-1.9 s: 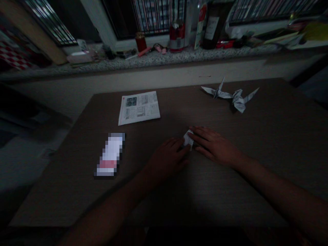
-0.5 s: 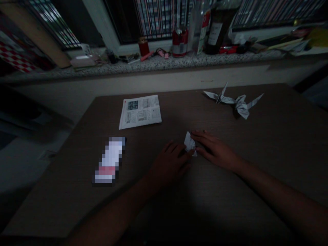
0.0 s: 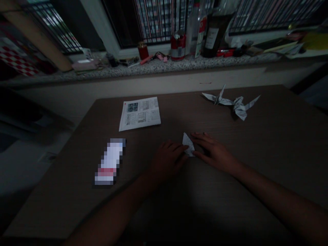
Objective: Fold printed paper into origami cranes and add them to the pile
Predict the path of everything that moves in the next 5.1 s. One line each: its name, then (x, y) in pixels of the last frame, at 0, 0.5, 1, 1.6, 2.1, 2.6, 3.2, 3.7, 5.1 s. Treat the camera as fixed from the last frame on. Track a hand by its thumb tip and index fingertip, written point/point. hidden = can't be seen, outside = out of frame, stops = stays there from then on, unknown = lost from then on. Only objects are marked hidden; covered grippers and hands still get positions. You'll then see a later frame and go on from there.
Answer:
left hand: (187, 157)/(189, 148) (185, 152)/(184, 142) (185, 152)/(188, 144) (186, 153)/(187, 146) (186, 152)/(187, 147) (186, 151)/(186, 151) (185, 159)/(188, 152) (185, 158)/(187, 154) (187, 164)/(192, 153)
right hand: (194, 152)/(189, 141) (194, 153)/(189, 140) (194, 153)/(189, 141) (194, 153)/(192, 144) (195, 152)/(192, 148) (195, 152)/(193, 150) (197, 158)/(191, 153) (198, 157)/(190, 154) (202, 159)/(189, 153)

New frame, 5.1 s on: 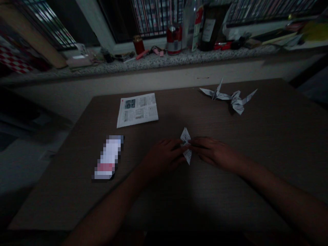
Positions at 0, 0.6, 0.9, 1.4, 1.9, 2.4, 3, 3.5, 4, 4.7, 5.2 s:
left hand: (184, 159)/(189, 148) (182, 155)/(184, 148) (179, 154)/(184, 148) (179, 153)/(182, 149) (178, 153)/(183, 149) (178, 153)/(182, 149) (177, 155)/(182, 149) (177, 158)/(184, 150) (178, 157)/(183, 150) (180, 151)/(181, 147) (177, 147)/(180, 144)
right hand: (199, 154)/(187, 148) (195, 156)/(185, 150) (193, 155)/(182, 146) (193, 155)/(182, 144) (191, 156)/(181, 146) (193, 162)/(182, 150) (192, 164)/(181, 150) (194, 163)/(181, 149) (194, 158)/(183, 147) (194, 153)/(188, 147) (194, 144)/(190, 135)

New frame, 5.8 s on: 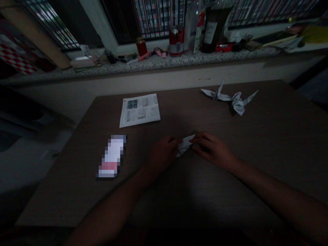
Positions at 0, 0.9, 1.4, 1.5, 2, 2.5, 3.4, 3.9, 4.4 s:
left hand: (177, 147)/(182, 141) (182, 148)/(181, 140) (182, 148)/(182, 143) (181, 148)/(182, 143) (182, 150)/(183, 143) (182, 149)/(183, 145) (180, 151)/(184, 147) (188, 162)/(186, 149) (182, 155)/(183, 147)
right hand: (194, 148)/(189, 143) (190, 150)/(188, 142) (190, 149)/(189, 141) (190, 149)/(189, 140) (191, 149)/(190, 144) (190, 149)/(189, 146) (193, 152)/(186, 149) (195, 156)/(186, 150) (195, 157)/(187, 153)

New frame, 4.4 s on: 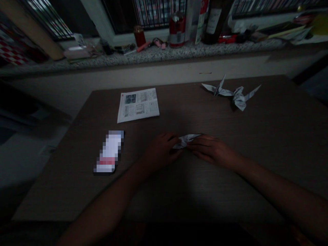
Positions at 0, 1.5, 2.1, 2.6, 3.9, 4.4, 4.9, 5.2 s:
partly folded printed paper crane: (184, 141) (182, 143) (182, 142) (182, 142) (178, 143) (181, 143) stops
left hand: (180, 151)/(182, 143) (179, 150)/(184, 144) (181, 149)/(183, 144) (181, 154)/(183, 145) (171, 161)/(174, 147) (177, 146)/(177, 139) (179, 143)/(177, 140) (181, 144)/(180, 142)
right hand: (195, 153)/(186, 149) (193, 154)/(182, 147) (192, 153)/(181, 147) (193, 153)/(181, 145) (188, 148)/(182, 146) (186, 146)/(183, 138) (186, 147)/(183, 139) (187, 145)/(185, 142)

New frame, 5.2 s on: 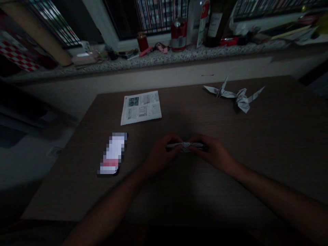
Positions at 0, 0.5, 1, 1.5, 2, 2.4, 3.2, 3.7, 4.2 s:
partly folded printed paper crane: (186, 146) (191, 151) (191, 146) (188, 146) (186, 143) (182, 145) (185, 145) stops
left hand: (183, 146)/(182, 144) (185, 152)/(185, 150) (187, 147)/(184, 142) (183, 146)/(183, 142) (184, 151)/(184, 139) (182, 152)/(184, 139) (182, 152)/(184, 147) (181, 153)/(185, 147) (179, 160)/(186, 148)
right hand: (190, 147)/(188, 144) (190, 148)/(184, 140) (190, 143)/(191, 140) (190, 141)/(197, 147) (190, 143)/(192, 138) (191, 151)/(184, 148) (191, 156)/(185, 150) (192, 165)/(185, 148) (193, 165)/(185, 148)

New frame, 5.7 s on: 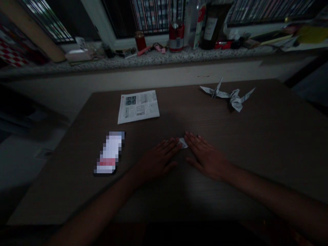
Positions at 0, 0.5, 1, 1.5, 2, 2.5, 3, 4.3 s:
partly folded printed paper crane: (182, 143) (184, 142) (184, 142) (183, 143) (178, 143) (177, 143) (179, 142) (201, 160)
right hand: (186, 159)/(184, 137) (197, 152)/(191, 135) (201, 156)/(193, 144) (200, 153)/(193, 145) (185, 143)/(180, 136) (185, 143)/(180, 139) (185, 145)/(184, 135) (189, 145)/(186, 148)

